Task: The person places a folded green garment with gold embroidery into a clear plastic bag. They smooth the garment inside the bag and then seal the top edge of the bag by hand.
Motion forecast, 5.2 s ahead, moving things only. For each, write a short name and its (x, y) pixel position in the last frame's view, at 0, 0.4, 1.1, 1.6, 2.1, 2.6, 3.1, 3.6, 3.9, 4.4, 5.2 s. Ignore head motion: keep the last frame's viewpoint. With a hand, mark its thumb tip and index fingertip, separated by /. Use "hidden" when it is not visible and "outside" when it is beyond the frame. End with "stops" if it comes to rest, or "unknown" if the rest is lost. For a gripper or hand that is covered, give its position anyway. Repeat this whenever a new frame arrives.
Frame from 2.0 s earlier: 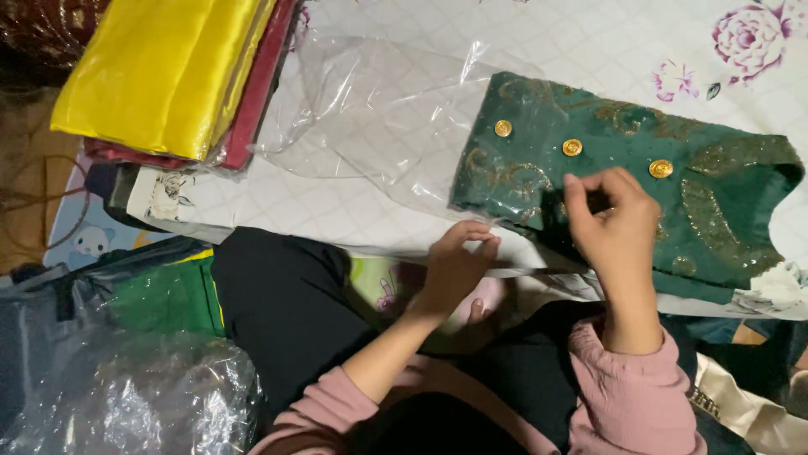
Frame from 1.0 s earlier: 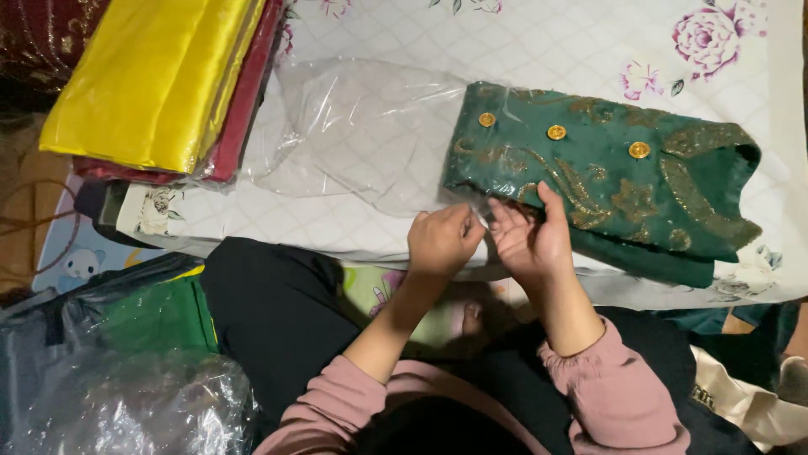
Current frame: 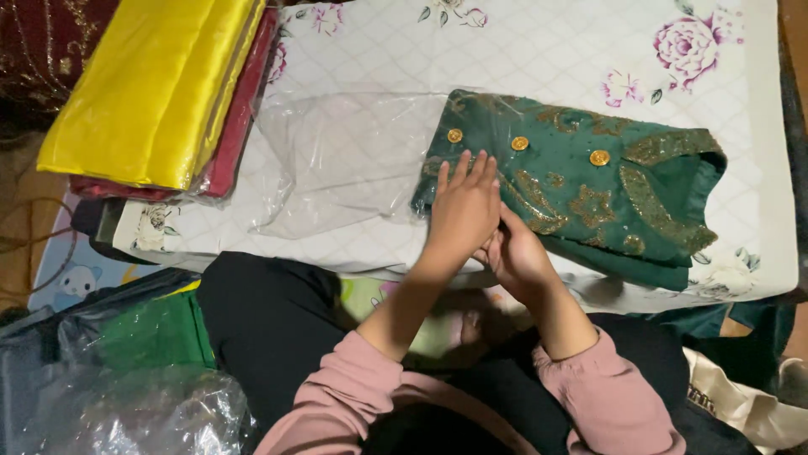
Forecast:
green garment with gold embroidery: (566, 179) (571, 180) (568, 195) (574, 190) (581, 189) (580, 180) (574, 178) (576, 177) (581, 168) (586, 167) (571, 165)
clear plastic bag: (376, 162) (371, 149) (383, 152) (405, 139) (427, 131) (422, 119) (417, 117) (417, 120) (417, 109) (435, 129) (419, 119)
left hand: (494, 187)/(490, 162) (511, 152)/(495, 130) (515, 114)/(502, 124) (568, 102)/(564, 100) (573, 142)/(577, 118) (499, 218)/(484, 209) (483, 223)/(467, 215) (483, 203)/(477, 212) (477, 194)/(472, 187) (527, 204)/(522, 209) (513, 202)/(468, 196)
right hand: (498, 202)/(470, 204) (603, 145)/(592, 149) (547, 118)/(557, 108) (562, 117)/(566, 115) (577, 130)/(600, 82) (515, 192)/(523, 181) (502, 248)/(516, 207) (504, 222)/(520, 186) (519, 197)/(537, 171) (528, 174)/(560, 164) (513, 207)/(519, 163)

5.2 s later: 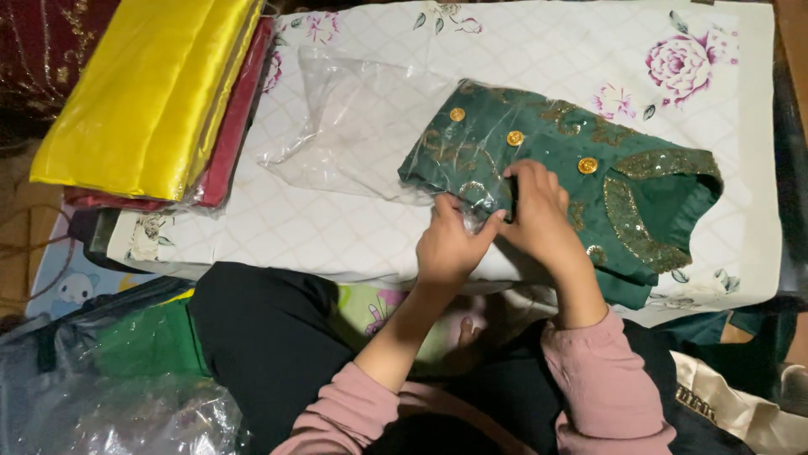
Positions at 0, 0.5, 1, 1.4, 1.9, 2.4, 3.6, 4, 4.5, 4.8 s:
green garment with gold embroidery: (558, 179) (561, 181) (568, 180) (557, 186) (557, 196) (563, 179) (555, 187) (555, 182) (535, 172) (545, 178)
clear plastic bag: (407, 133) (404, 130) (418, 130) (402, 144) (407, 144) (449, 124) (442, 125) (435, 118) (429, 124) (434, 126)
left hand: (500, 216)/(457, 208) (501, 221)/(488, 198) (547, 197)/(531, 176) (553, 129)/(554, 98) (569, 114)/(562, 116) (625, 110)/(622, 103) (487, 203)/(487, 200) (495, 204)/(494, 201) (510, 204)/(509, 199) (495, 214)/(492, 216)
right hand: (502, 221)/(507, 176) (517, 241)/(508, 220) (578, 151)/(576, 128) (591, 136)/(597, 122) (588, 143)/(602, 131) (622, 108)/(635, 74) (504, 240)/(484, 245) (537, 196)/(528, 237) (519, 192)/(488, 203) (559, 234)/(523, 248)

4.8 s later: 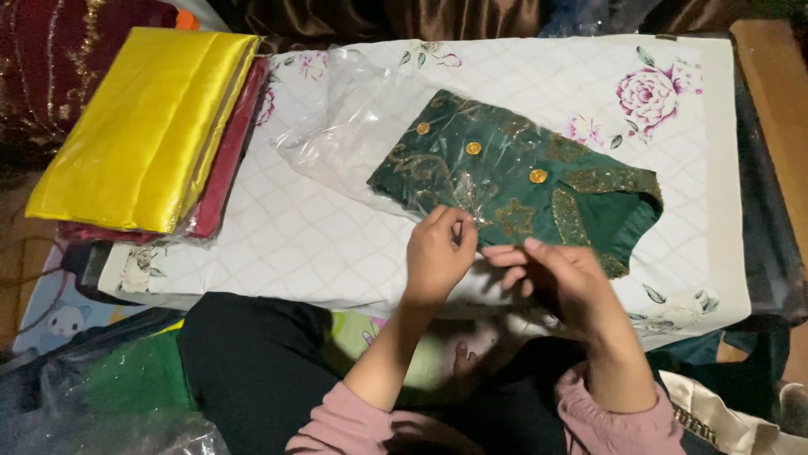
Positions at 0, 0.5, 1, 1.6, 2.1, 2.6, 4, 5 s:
green garment with gold embroidery: (515, 190) (498, 199) (495, 204) (500, 204) (491, 193) (493, 175) (486, 165) (479, 174)
clear plastic bag: (410, 145) (401, 144) (404, 151) (436, 152) (443, 143) (438, 137) (427, 143) (436, 139)
left hand: (471, 225)/(469, 227) (523, 159)/(533, 124) (545, 132)/(545, 129) (576, 137)/(576, 131) (520, 216)/(536, 177) (455, 236)/(444, 214) (486, 224)/(466, 238) (515, 193)/(520, 147)
right hand: (530, 241)/(499, 256) (583, 169)/(593, 159) (580, 168)/(591, 154) (571, 170)/(584, 158) (578, 181)/(586, 132) (466, 256)/(485, 249) (508, 266)/(520, 219) (571, 173)/(599, 165)

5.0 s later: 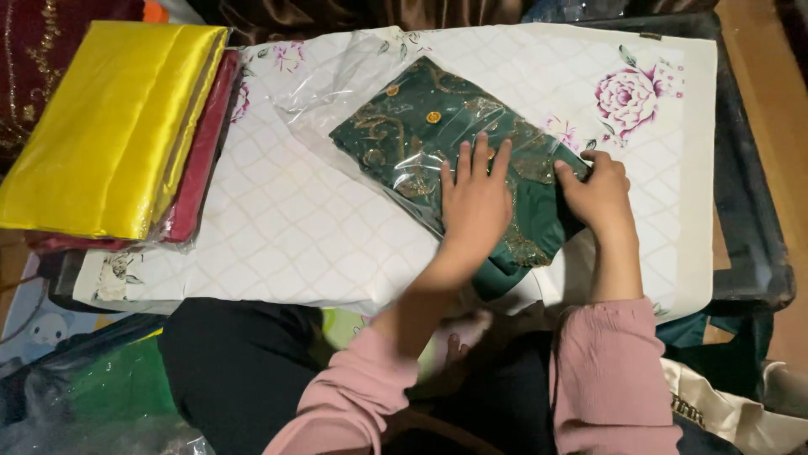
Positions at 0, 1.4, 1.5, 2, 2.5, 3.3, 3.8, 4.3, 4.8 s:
green garment with gold embroidery: (465, 171) (452, 152) (449, 150) (449, 151) (442, 144) (410, 137) (407, 129) (390, 119) (379, 118)
clear plastic bag: (419, 136) (440, 136) (435, 137) (432, 134) (419, 128) (406, 134) (406, 131) (390, 123) (380, 122)
left hand: (501, 191)/(505, 143) (565, 158)/(566, 134) (533, 176)/(540, 147) (419, 247)/(425, 206) (427, 219)/(424, 198) (414, 244)/(401, 233) (407, 248)/(398, 236) (388, 252)/(387, 213) (377, 223)/(340, 159)
right hand: (557, 168)/(585, 159) (563, 146)/(581, 134) (541, 164)/(579, 140) (473, 240)/(502, 238) (457, 248)/(476, 199) (427, 250)/(417, 192) (429, 235)/(408, 189) (404, 226)/(386, 187) (412, 238)/(407, 176)

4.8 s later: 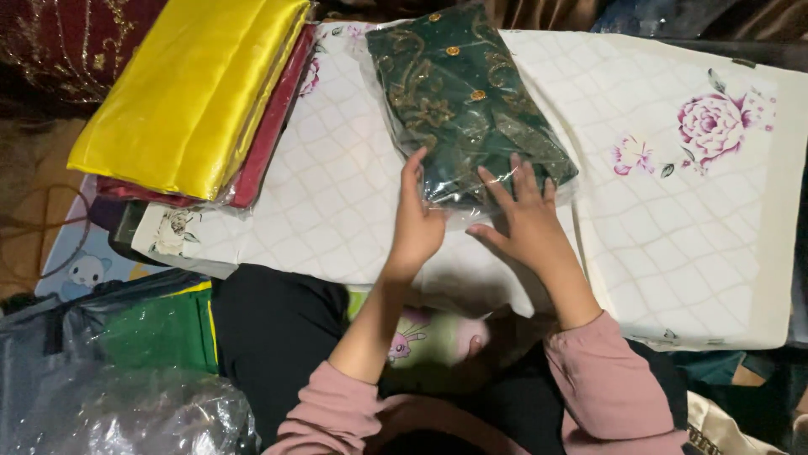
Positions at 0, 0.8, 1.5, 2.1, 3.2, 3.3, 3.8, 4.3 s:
green garment with gold embroidery: (467, 107) (449, 104) (442, 107) (445, 109) stops
clear plastic bag: (467, 111) (450, 111) stops
left hand: (444, 212)/(423, 142) (408, 229)/(384, 182) (408, 231)/(397, 220) (411, 238)/(410, 234) (401, 230)/(402, 232) (401, 231)/(402, 224) (413, 231)/(406, 230) (405, 243)/(401, 223)
right hand: (472, 232)/(479, 170) (439, 214)/(440, 196) (428, 213)/(426, 210) (418, 224)/(426, 219) (413, 236)/(429, 221) (415, 232)/(431, 218) (419, 227)/(432, 219) (428, 249)/(432, 241)

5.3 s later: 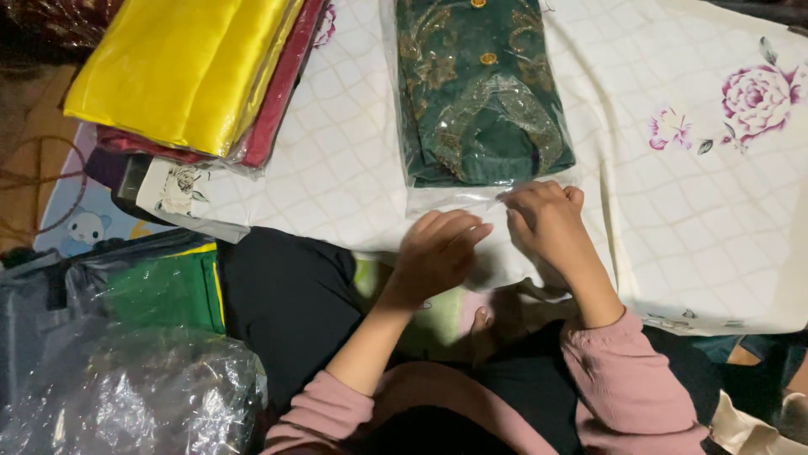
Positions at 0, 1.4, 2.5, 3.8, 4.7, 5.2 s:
left hand: (474, 241)/(492, 226) (480, 208)/(474, 210) (490, 231)/(484, 203) (481, 228)/(478, 202) (494, 218)/(489, 208) (473, 210)/(471, 198)
right hand: (508, 218)/(504, 206) (475, 225)/(495, 206) (510, 230)/(511, 216) (526, 229)/(527, 212) (522, 236)/(527, 231) (508, 226)/(522, 201)

